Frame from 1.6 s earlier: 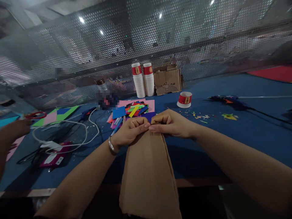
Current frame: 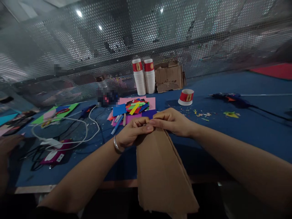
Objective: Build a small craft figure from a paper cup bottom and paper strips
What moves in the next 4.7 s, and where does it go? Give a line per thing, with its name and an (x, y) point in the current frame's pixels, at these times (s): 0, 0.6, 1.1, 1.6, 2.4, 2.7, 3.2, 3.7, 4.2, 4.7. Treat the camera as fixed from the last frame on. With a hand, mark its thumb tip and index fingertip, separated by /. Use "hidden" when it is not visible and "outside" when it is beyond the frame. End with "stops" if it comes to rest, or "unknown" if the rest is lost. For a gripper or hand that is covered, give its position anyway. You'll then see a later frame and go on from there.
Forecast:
brown cardboard sheet: (163, 170) (168, 167) (161, 165) (163, 168) (173, 167) (153, 130) (153, 130) (154, 131) (152, 134) (150, 131)
left hand: (154, 128)/(150, 128) (156, 126)/(151, 127) (157, 136)/(144, 132) (155, 136)/(143, 135) (155, 120)/(150, 122) (149, 113)/(151, 112) (148, 108)/(149, 110) (149, 110)/(150, 112) (150, 109)/(154, 110) (148, 109)/(150, 108)
right hand: (147, 124)/(164, 128) (148, 122)/(165, 125) (148, 128)/(162, 133) (146, 131)/(160, 136) (149, 118)/(153, 127) (156, 104)/(160, 112) (151, 107)/(159, 115) (150, 109)/(164, 116) (149, 111)/(163, 119) (148, 117)/(155, 119)

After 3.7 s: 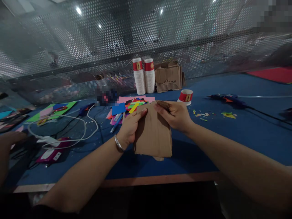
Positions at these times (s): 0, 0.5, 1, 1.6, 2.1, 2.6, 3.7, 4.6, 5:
brown cardboard sheet: (153, 130) (152, 132) (150, 130) (149, 132) (146, 125) (145, 126) (147, 118) stops
left hand: (149, 109)/(150, 111) (151, 108)/(154, 109) (148, 108)/(150, 107) (149, 109)/(151, 111) (144, 106)/(145, 106) (145, 105)/(147, 107) (146, 109)/(145, 108) (145, 109)/(143, 105) (145, 107)/(145, 107)
right hand: (151, 107)/(164, 115) (150, 110)/(163, 118) (149, 115)/(155, 118) (157, 117)/(165, 123) (146, 119)/(155, 123) (156, 121)/(165, 126) (149, 114)/(153, 118) (148, 116)/(156, 121) (155, 118)/(166, 122)

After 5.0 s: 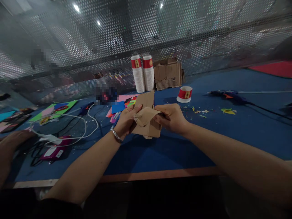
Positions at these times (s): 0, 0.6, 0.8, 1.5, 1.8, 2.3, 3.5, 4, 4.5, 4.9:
brown cardboard sheet: (146, 114) (144, 112) (144, 112) (144, 111) (142, 111) (140, 109) (137, 107) (130, 104) (135, 107) (123, 107)
narrow brown cardboard strip: hidden hidden hidden hidden hidden hidden (145, 119) (157, 107) (155, 112) (144, 114)
left hand: (144, 105)/(144, 105) (143, 105)/(140, 105) (142, 104)/(142, 104) (140, 103)/(140, 104) (140, 104)/(142, 104) (137, 102)/(137, 104) unknown
right hand: (153, 116)/(164, 119) (144, 117)/(152, 120) (148, 115)/(156, 120) (144, 116)/(155, 121) (151, 119)/(161, 121) (142, 120)/(153, 121) (150, 120)/(158, 121) (152, 113)/(158, 115) (150, 118)/(157, 119) (145, 129)/(154, 127)

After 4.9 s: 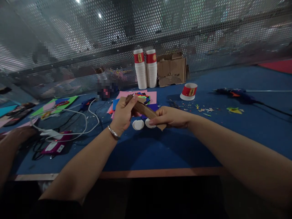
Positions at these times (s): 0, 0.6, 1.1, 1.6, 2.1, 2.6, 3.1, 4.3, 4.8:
narrow brown cardboard strip: (146, 111) (144, 115) (140, 123) (143, 113) (137, 98) (129, 95) (139, 96) (146, 118) (142, 124)
left hand: (140, 95)/(140, 101) (146, 99)/(147, 101) (159, 112)/(155, 115) (142, 103)/(152, 102) (145, 100)/(143, 104) (142, 102)/(138, 101) (154, 111)/(150, 109) (155, 115)/(152, 114) (155, 110)/(153, 111)
right hand: (147, 126)/(156, 124) (143, 124)/(154, 128) (147, 107)/(152, 111) (156, 96)/(159, 98) (148, 106)/(156, 109) (171, 105)/(175, 106) (149, 114)/(156, 117) (157, 110)/(159, 114) (155, 107)/(158, 111)

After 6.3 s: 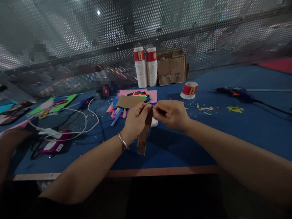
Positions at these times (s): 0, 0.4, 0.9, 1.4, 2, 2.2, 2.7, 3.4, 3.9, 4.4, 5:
narrow brown cardboard strip: (144, 131) (137, 119) (141, 112) (146, 114) (152, 117) (150, 124) (145, 125) (148, 122) (149, 125) (151, 129) (142, 124)
left hand: (153, 104)/(151, 111) (130, 93)/(130, 100) (126, 92)/(124, 99) (140, 107)/(141, 103) (149, 118)/(146, 124) (152, 119)/(148, 127) (155, 105)/(151, 114) (155, 115)/(154, 113) (159, 120)/(155, 125) (158, 125)/(148, 136) (159, 111)/(153, 121)
right hand: (154, 111)/(159, 116) (159, 107)/(164, 112) (151, 112)/(152, 118) (157, 114)/(158, 116) (153, 119)/(157, 122) (151, 122)/(161, 125) (153, 106)/(163, 115) (162, 113)/(169, 117) (152, 117)/(156, 118) (152, 128)/(164, 129) (151, 113)/(164, 119)

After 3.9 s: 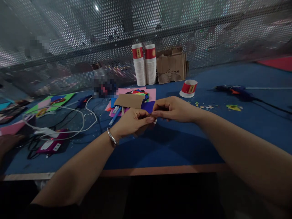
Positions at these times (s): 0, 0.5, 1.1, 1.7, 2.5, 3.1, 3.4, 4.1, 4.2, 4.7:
narrow brown cardboard strip: (147, 123) (149, 128) (139, 123) (134, 115) (149, 114) (150, 125) (148, 127) (145, 114) (144, 114) (149, 113)
small brown cardboard piece: hidden hidden hidden (161, 97) (163, 120) stops
left hand: (157, 119)/(154, 124) (157, 124)/(147, 135) (157, 110)/(151, 120) (137, 100)/(139, 104) (156, 118)/(148, 107) (156, 120)/(150, 125) (156, 122)/(148, 130) (154, 101)/(151, 110) (153, 101)/(150, 110) (155, 109)/(150, 116)
right hand: (151, 116)/(155, 117) (150, 127)/(163, 128) (149, 112)/(163, 118) (158, 95)/(165, 103) (152, 109)/(159, 113) (151, 125)/(158, 127) (148, 129)/(158, 131) (150, 111)/(160, 114) (149, 111)/(158, 114) (150, 117)/(158, 117)

